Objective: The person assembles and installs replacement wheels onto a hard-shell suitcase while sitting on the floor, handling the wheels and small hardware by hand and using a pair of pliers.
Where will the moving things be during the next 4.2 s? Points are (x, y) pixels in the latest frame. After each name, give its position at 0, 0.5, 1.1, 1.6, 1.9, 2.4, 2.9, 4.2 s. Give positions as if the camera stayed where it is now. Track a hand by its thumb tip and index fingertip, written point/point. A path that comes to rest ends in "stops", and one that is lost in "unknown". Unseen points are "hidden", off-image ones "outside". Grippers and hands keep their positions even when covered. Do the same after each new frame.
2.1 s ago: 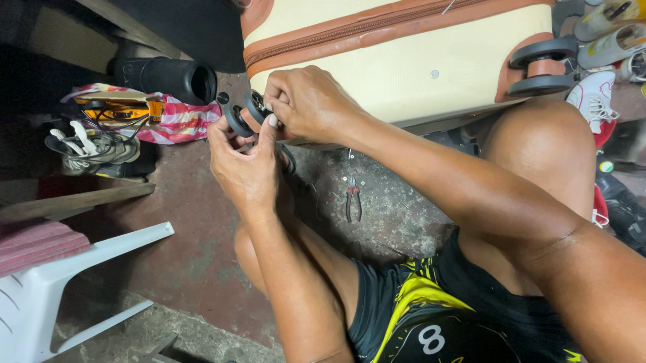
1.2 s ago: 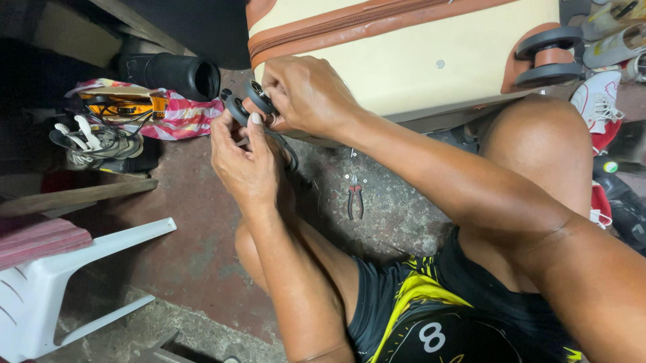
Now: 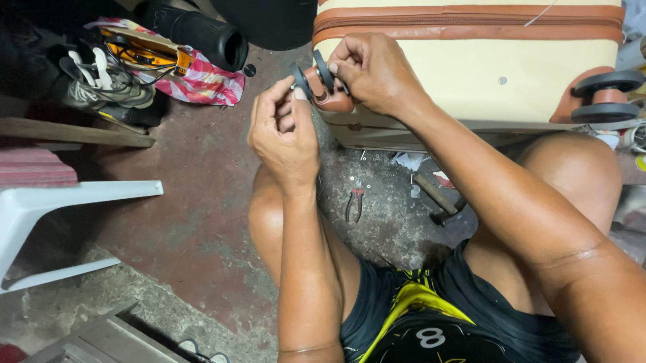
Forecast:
silver hex key: (293, 88) (294, 91) (286, 75) (269, 77) (269, 83) (281, 80) (275, 77) (273, 69)
left hand: (297, 95)/(289, 82) (293, 101)/(288, 90) (285, 84)/(283, 72) (275, 85)/(269, 72) (274, 82)/(273, 84) (283, 78)/(287, 80) (278, 76)/(282, 79) (278, 71)/(278, 79)
right hand: (333, 65)/(337, 71) (336, 63)/(340, 70) (332, 65)/(338, 71) (333, 65)/(337, 69) (330, 62)/(332, 68) (327, 59)/(329, 67) (326, 55)/(330, 64) (321, 58)/(324, 67)

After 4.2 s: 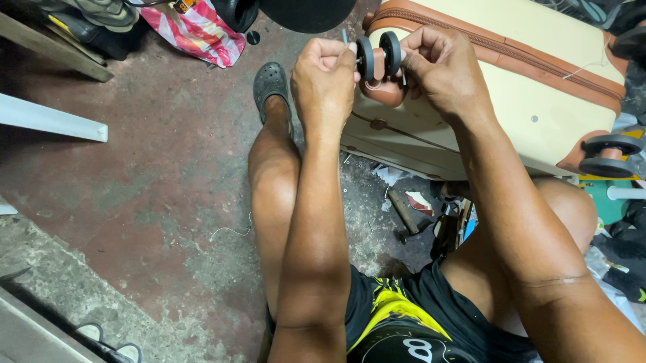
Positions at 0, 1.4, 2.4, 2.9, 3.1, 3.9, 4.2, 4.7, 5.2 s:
silver hex key: (346, 42) (358, 44) hidden hidden hidden hidden hidden hidden (347, 78)
left hand: (352, 45)/(346, 55) (353, 29)/(353, 60) (323, 44)/(318, 35) (310, 58)/(330, 48) (312, 58)/(334, 49) (351, 60)/(353, 50) (361, 62)/(366, 40) (312, 74)/(318, 55) (339, 64)/(334, 57)

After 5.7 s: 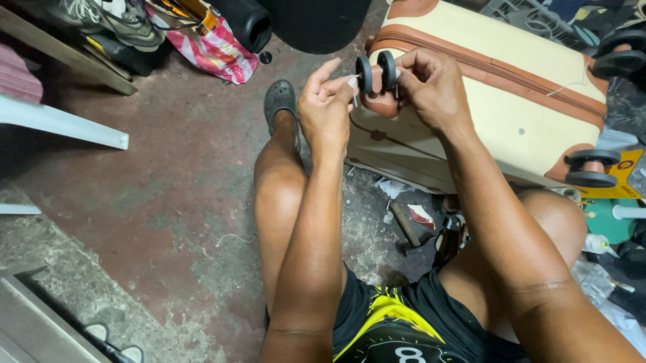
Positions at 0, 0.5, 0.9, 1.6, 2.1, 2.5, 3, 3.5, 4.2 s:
left hand: (351, 85)/(336, 63) (352, 79)/(337, 64) (352, 81)/(339, 63) (353, 77)/(340, 63) (351, 79)/(341, 64) (352, 78)/(345, 67) (355, 75)/(346, 63) (355, 74)/(350, 68) (355, 77)/(349, 70)

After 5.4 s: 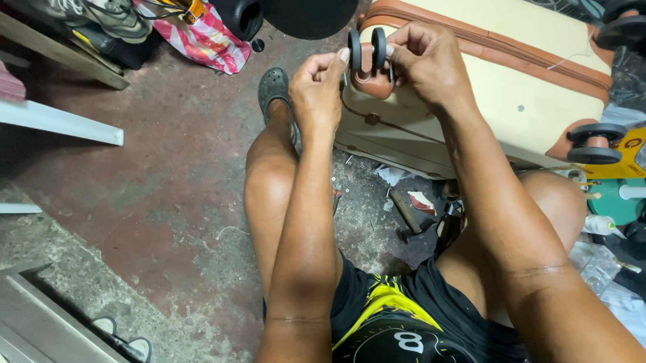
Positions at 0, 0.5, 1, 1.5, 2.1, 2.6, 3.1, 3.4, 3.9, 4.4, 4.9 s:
silver hex key: (344, 71) (345, 55) (348, 42) (352, 64) (345, 72) (341, 61) (349, 44) (349, 59) (350, 69) (351, 61) (345, 56)
left hand: (343, 53)/(341, 60) (342, 42)/(343, 63) (345, 51)/(341, 39) (351, 54)/(351, 52) (344, 80)/(346, 61) (337, 57)/(341, 46) (351, 48)/(346, 34) (343, 47)/(343, 53) (354, 81)/(351, 68) (347, 69)/(350, 52) (339, 51)/(337, 62)

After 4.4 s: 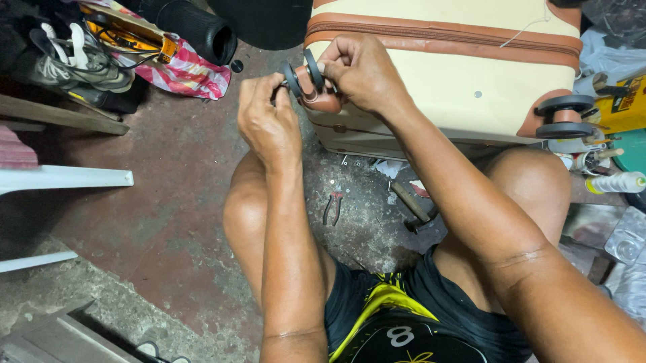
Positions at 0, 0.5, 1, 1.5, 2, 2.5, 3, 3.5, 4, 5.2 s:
silver hex key: (283, 84) (280, 78) (277, 73) (272, 67) (271, 59) (268, 58) (270, 94) (227, 73) (248, 75) (243, 93)
silver hex key: (332, 86) (332, 84) (330, 84) (324, 85) (324, 79) (324, 82) (325, 95) (326, 82) (322, 81) (322, 72)
left hand: (282, 91)/(277, 77) (275, 73)/(279, 83) (278, 76)/(258, 55) (278, 75)/(279, 66) (278, 70)/(277, 56) (274, 79)/(272, 47) (262, 75)/(267, 59) (223, 66)/(246, 58) (256, 72)/(246, 58) (244, 77)/(246, 82)
right hand: (320, 64)/(322, 71) (318, 64)/(321, 70) (319, 65)/(322, 71) (319, 66)/(323, 73) (321, 65)/(329, 85) (318, 63)/(327, 84) (318, 70)/(320, 85) (314, 62)/(323, 86) (318, 69)/(324, 70) (313, 61)/(313, 64)

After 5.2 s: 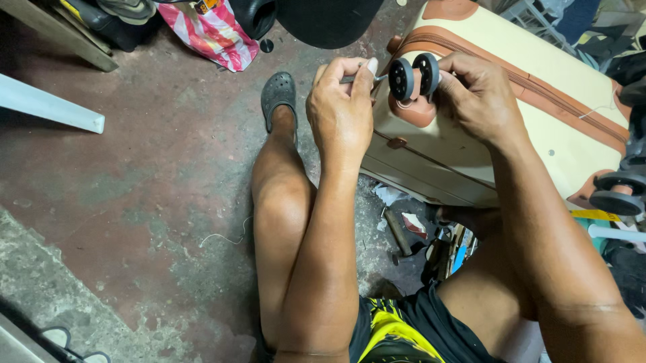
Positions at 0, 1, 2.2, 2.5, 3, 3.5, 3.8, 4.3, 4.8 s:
silver hex key: (358, 80) (378, 78) (385, 87) (380, 84) (380, 81) (380, 66) (385, 66) (384, 66) (395, 62)
silver hex key: (437, 89) (431, 96) (432, 101) (429, 99) (429, 99) (429, 101) (432, 103) (436, 105) (439, 95)
left hand: (371, 64)/(365, 69) (377, 62)/(377, 70) (387, 59)/(380, 72) (377, 58)/(374, 71) (379, 54)/(379, 71) (386, 71)/(384, 74) (390, 75)/(392, 83) (388, 76)/(390, 76) (398, 76)/(395, 81)
right hand: (435, 75)/(428, 78) (430, 76)/(422, 85) (431, 78)/(424, 88) (427, 77)/(423, 88) (427, 77)/(423, 86) (426, 80)/(426, 94) (430, 80)/(423, 95) (439, 89)/(427, 101) (444, 84)/(439, 99)

